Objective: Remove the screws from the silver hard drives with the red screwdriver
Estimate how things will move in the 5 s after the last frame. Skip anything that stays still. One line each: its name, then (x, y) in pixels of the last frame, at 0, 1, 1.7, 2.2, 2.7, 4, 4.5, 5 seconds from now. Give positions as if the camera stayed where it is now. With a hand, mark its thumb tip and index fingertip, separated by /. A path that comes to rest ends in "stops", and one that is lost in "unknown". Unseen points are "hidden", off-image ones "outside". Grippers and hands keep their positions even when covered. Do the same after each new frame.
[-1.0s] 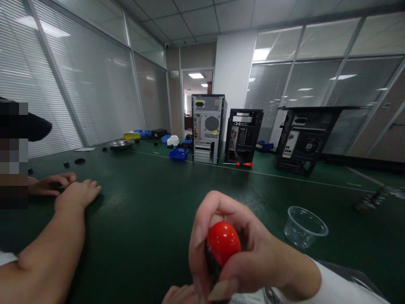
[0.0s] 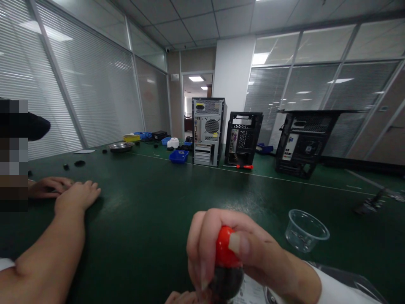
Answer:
red and black screwdriver: (227, 265) (230, 259) (224, 264) (230, 253) (223, 263) (228, 283) (227, 273) (240, 270)
right hand: (236, 237)/(210, 273) (245, 280)/(209, 245) (233, 298)/(202, 252) (234, 239)/(219, 260) (232, 293)/(208, 245) (229, 291)/(198, 277) (242, 273)/(200, 271) unknown

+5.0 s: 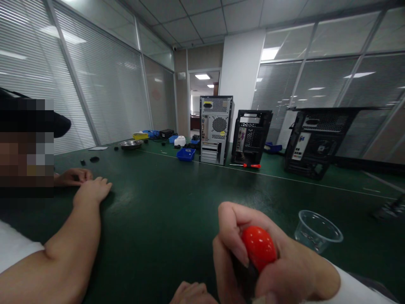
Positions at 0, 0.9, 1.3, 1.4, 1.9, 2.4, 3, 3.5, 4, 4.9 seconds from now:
red and black screwdriver: (256, 258) (249, 263) (249, 275) (235, 273) (237, 263) (234, 258) (240, 266) (245, 268) (249, 267) (237, 270)
left hand: (111, 185)/(109, 188) (125, 200)/(134, 202) (143, 232)/(150, 227) (138, 210)/(136, 211) (121, 189)/(106, 191) (117, 184)/(109, 190) stops

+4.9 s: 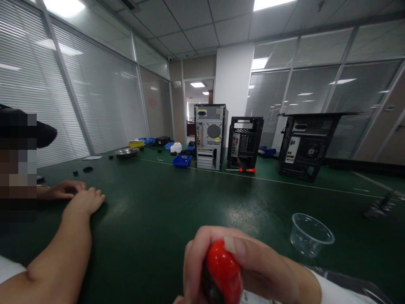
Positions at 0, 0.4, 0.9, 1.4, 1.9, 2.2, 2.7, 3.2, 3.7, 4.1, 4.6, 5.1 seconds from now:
red and black screwdriver: (222, 277) (227, 271) (222, 269) (223, 266) (225, 268) (219, 264) (218, 263) (227, 270) (216, 264) (226, 264) (228, 260) (224, 276)
right hand: (228, 230)/(187, 298) (239, 287)/(190, 257) (207, 243)/(169, 268) (224, 238)/(201, 268) (235, 256)/(203, 266) (222, 258)/(201, 256) (221, 242)/(198, 249) (231, 221)/(191, 258) (217, 229)/(189, 253) (215, 300)/(206, 254) outside/(207, 259) outside/(204, 294)

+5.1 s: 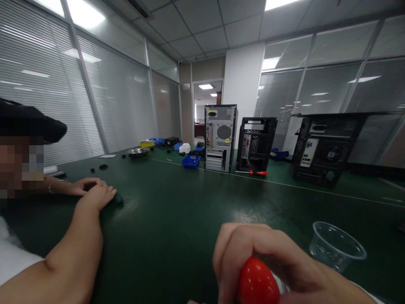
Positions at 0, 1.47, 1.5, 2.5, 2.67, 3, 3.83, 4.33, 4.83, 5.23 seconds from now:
red and black screwdriver: (257, 285) (260, 254) (260, 254) (265, 277) (259, 277) (255, 273) (262, 254) (260, 267) (265, 272) (262, 275)
right hand: outside (246, 274)/(238, 266) (245, 275)/(238, 266) (272, 262)/(230, 290) (263, 285)/(231, 296) (267, 260)/(225, 274) (256, 278)/(239, 263) outside/(231, 253) outside/(236, 258) (260, 236)/(243, 273)

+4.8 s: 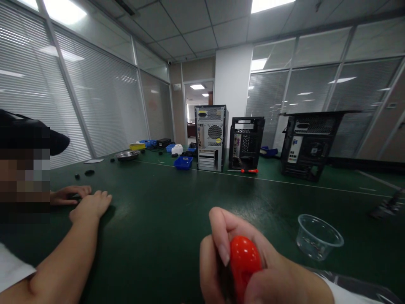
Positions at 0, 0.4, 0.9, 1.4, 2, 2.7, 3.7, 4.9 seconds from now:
red and black screwdriver: (242, 270) (240, 273) (224, 274) (238, 277) (230, 275) (241, 293) (225, 282) (229, 270)
left hand: (117, 214)/(106, 210) (122, 201)/(122, 207) (185, 294)/(182, 285) (124, 205)/(127, 208) (120, 205)/(107, 210) (127, 217)/(127, 213) (121, 217)/(104, 211) (121, 202)/(124, 209)
right hand: (252, 303)/(217, 259) (239, 236)/(224, 273) (226, 257)/(197, 277) (237, 243)/(199, 278) (237, 248)/(190, 284) outside (230, 269)/(213, 264) outside/(211, 257)

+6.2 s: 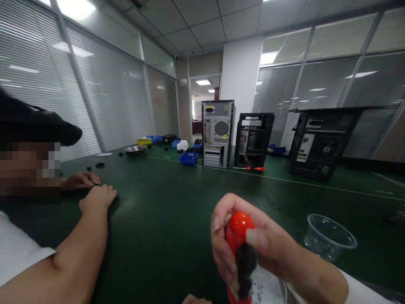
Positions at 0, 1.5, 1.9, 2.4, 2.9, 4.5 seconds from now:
red and black screwdriver: (242, 255) (258, 252) (262, 253) (262, 264) (253, 266) (258, 273)
left hand: (121, 205)/(109, 202) (128, 209)/(113, 204) (127, 212)/(119, 205) (124, 214)/(111, 205) (126, 213)/(126, 206) (117, 209)/(112, 205)
right hand: (243, 233)/(218, 230) (256, 265)/(246, 253) (243, 253)/(240, 260) (235, 296)/(237, 288) (260, 274)/(236, 287) (262, 232)/(231, 293)

